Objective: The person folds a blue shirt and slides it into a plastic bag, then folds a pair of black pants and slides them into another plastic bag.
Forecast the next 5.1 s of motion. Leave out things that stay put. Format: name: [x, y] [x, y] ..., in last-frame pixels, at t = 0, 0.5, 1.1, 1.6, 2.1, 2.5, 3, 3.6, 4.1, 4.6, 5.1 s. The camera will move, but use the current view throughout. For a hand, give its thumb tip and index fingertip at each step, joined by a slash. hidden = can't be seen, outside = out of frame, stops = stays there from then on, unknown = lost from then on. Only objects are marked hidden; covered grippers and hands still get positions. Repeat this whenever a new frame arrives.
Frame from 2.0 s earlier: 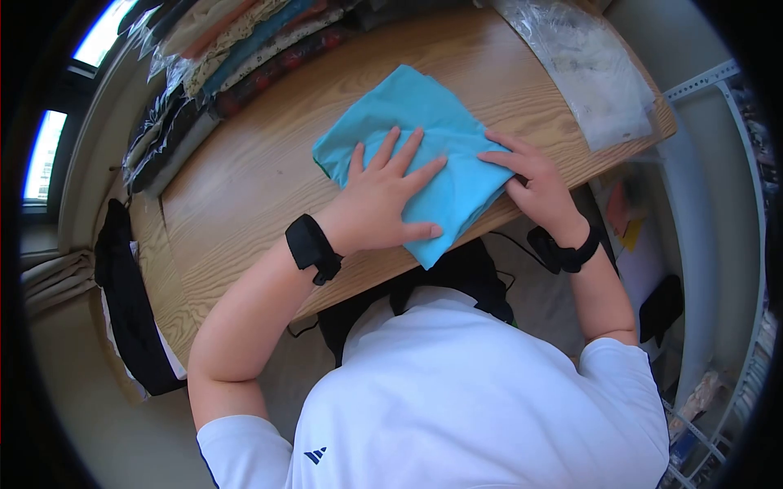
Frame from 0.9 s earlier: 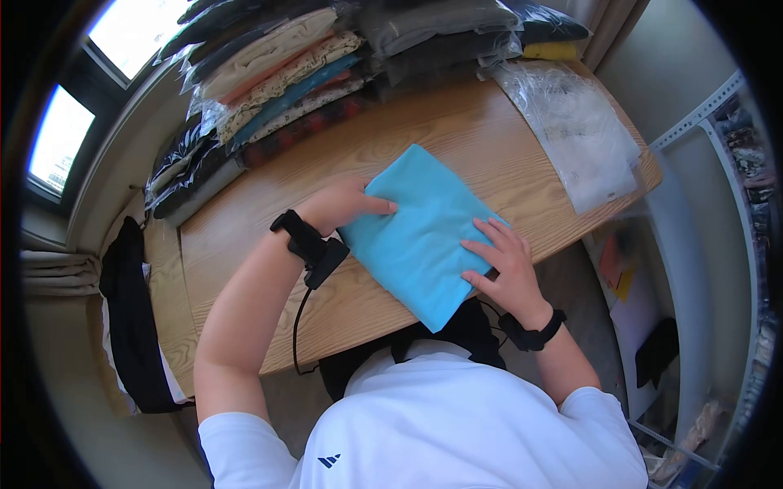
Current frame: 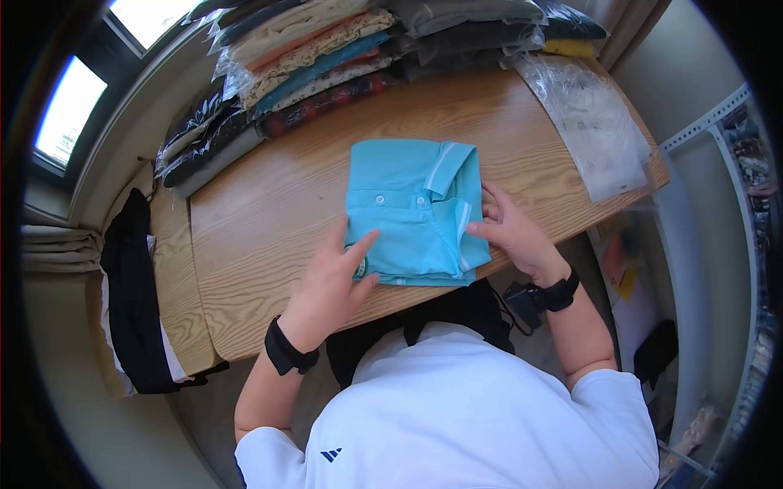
light blue polo shirt: [416, 213] [423, 194] [423, 194] [423, 194] [423, 194] [423, 194] [423, 194] [412, 198] [473, 169] [438, 219] [410, 245]
clear plastic bag: [587, 122] [587, 122] [592, 118] [446, 154] [309, 235] [263, 257] [272, 249] [242, 264] [248, 266] [253, 268] [248, 273]
left hand: [372, 281]/[379, 237] [337, 259]/[331, 224] [279, 275]/[258, 247] [325, 274]/[315, 222] [256, 301]/[245, 271] [217, 325]/[203, 309] [221, 319]/[212, 305] [241, 338]/[214, 313] [323, 353]/[303, 314] [329, 347]/[306, 307] [292, 326]/[286, 304]
right hand: [471, 223]/[470, 188] [567, 141]/[576, 130] [583, 129]/[585, 131] [416, 244]/[428, 243] [387, 223]/[386, 216] [482, 200]/[481, 184] [478, 174]/[477, 168] [437, 175]/[434, 176] [523, 169]/[494, 157] [501, 211]/[457, 199] [457, 229]/[418, 226]

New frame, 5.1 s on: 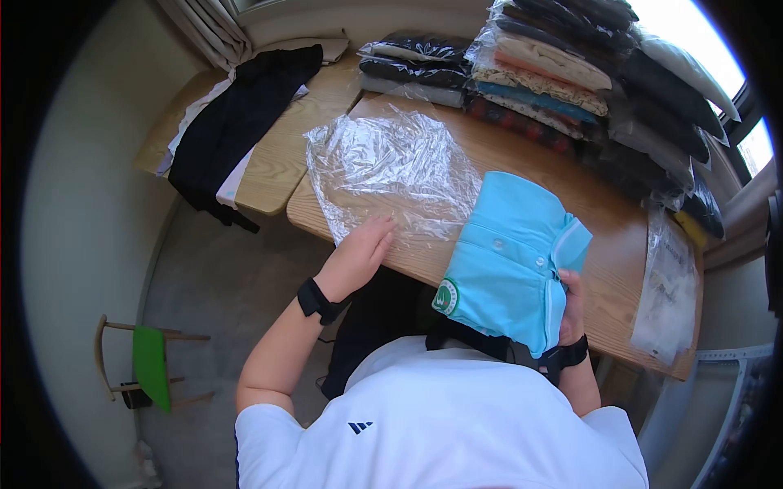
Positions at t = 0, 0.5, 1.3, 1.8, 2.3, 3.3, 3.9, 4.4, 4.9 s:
light blue polo shirt: [514, 262] [436, 298] [434, 223] [410, 203] [368, 143] [373, 163] [366, 165] [378, 167] [365, 166]
clear plastic bag: [389, 177] [380, 181] [373, 187] [380, 181] [386, 170] [377, 203] [385, 205] [377, 200] [379, 200]
left hand: [390, 239]/[396, 222] [388, 230]/[394, 213] [406, 320]/[418, 299] [428, 292]/[419, 256] [424, 291]/[414, 251] [363, 304]/[370, 290] [363, 307]/[371, 293] [370, 304]/[380, 291] [370, 304]/[380, 291]
right hand: [558, 273]/[529, 254] [485, 293]/[456, 280] [467, 224]/[452, 223] [439, 208]/[433, 206] [391, 144]/[381, 147] [379, 195]/[395, 173] [377, 203]/[374, 209] [412, 147]/[421, 134] [371, 175]/[388, 146]

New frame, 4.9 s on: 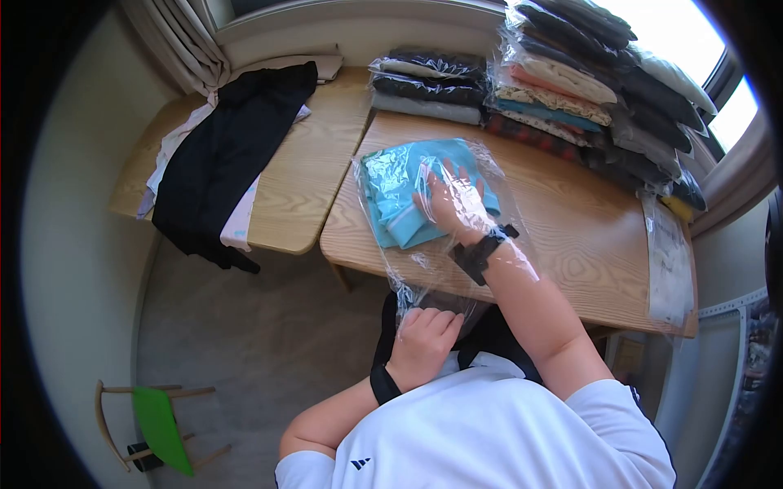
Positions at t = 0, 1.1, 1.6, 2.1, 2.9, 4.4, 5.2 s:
light blue polo shirt: [418, 191] [466, 194] stops
clear plastic bag: [440, 226] [458, 236] [459, 252] [454, 252] [458, 231] [462, 230] [452, 229]
left hand: [450, 333]/[460, 318] [361, 248]/[367, 263] [358, 262]/[357, 246] [383, 280]/[402, 265] [380, 277]/[380, 272] [449, 276]/[455, 226] [448, 276]/[449, 229]
right hand: [416, 200]/[428, 168] [542, 217]/[536, 238] [546, 254]/[546, 233] [532, 270]/[520, 256] [543, 272]/[536, 274] [470, 253]/[471, 218] unknown

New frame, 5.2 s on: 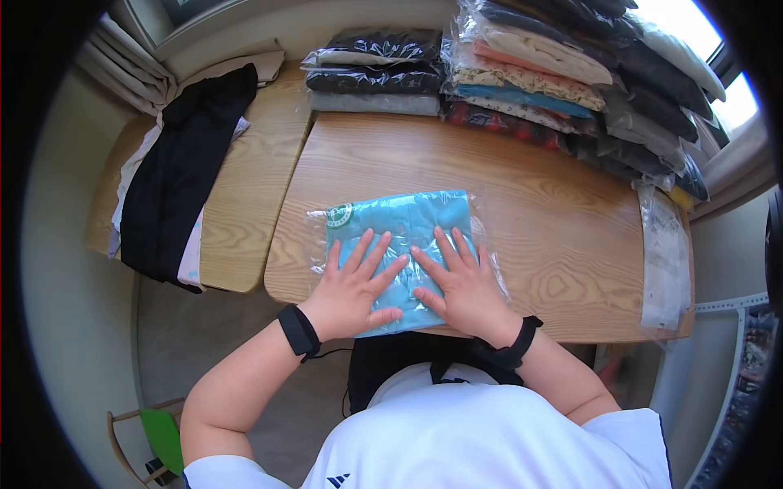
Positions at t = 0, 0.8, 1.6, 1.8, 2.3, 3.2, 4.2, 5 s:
light blue polo shirt: [401, 254] [407, 268] [436, 301] [438, 270] [433, 260] [462, 262] hidden outside
clear plastic bag: [404, 257] [407, 267] [435, 299] [438, 271] [432, 261] [458, 260] hidden outside
left hand: [398, 316]/[398, 259] [334, 344]/[342, 308] [271, 248]/[293, 265] [324, 198]/[334, 220] [352, 248]/[355, 257] [374, 263]/[381, 263] [339, 283]/[343, 277] [342, 283]/[345, 277]

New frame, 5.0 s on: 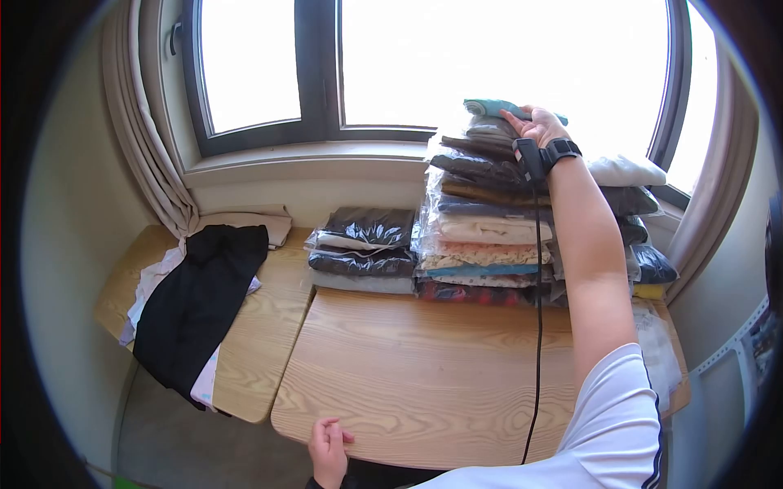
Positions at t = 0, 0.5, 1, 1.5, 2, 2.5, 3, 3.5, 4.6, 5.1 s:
black pants: [196, 308] [196, 308] [196, 308] [187, 310] [251, 364] [318, 399] [311, 402] [224, 471] [167, 461] [181, 473]
left hand: [335, 426]/[338, 421] [334, 422]/[338, 417] [224, 340]/[225, 333] [221, 322]/[222, 319] [362, 408]/[378, 386] [279, 388]/[267, 367] [245, 366]/[246, 354] [174, 453]/[178, 442] unknown
right hand: [528, 105]/[517, 113] [511, 145]/[507, 151] [598, 340]/[592, 342] [555, 366]/[552, 371] [408, 392]/[386, 402] [391, 418]/[379, 411] [373, 438]/[364, 432] outside/[200, 432] [162, 404]/[138, 411] [179, 401]/[180, 415]

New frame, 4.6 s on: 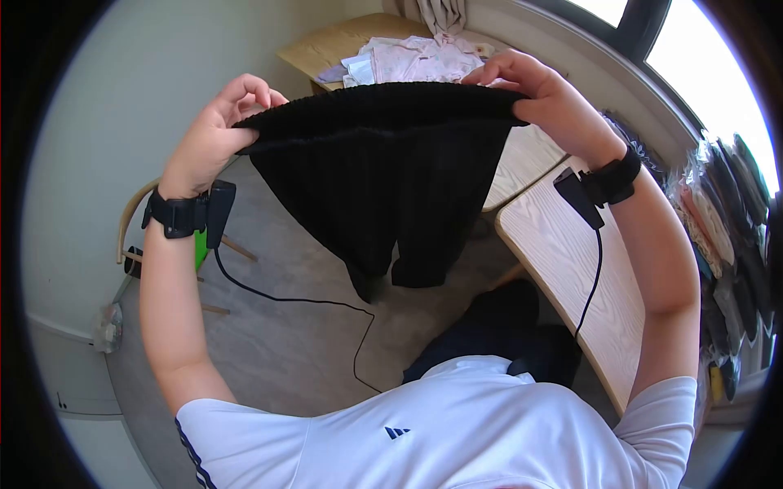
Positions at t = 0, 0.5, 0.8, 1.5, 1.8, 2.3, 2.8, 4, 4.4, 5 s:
black pants: [385, 177] [403, 196] [412, 201] [409, 183] [413, 204] [440, 214] [447, 229] [451, 147] [409, 115] [358, 100]
left hand: [251, 134]/[269, 112] [282, 157]/[273, 165] [296, 164]/[277, 156] [247, 117]/[262, 84] [311, 129]/[321, 116] [436, 165]/[417, 137] [432, 161]/[435, 153] [485, 44]/[482, 20] outside unknown
right hand: [519, 112]/[486, 94] [545, 125]/[522, 135] [544, 132]/[536, 138] [557, 104]/[536, 72] [494, 127]/[480, 120] [448, 154]/[451, 149] [443, 186]/[456, 169] [481, 198]/[510, 156] [447, 235]/[446, 215] [423, 280]/[426, 260]

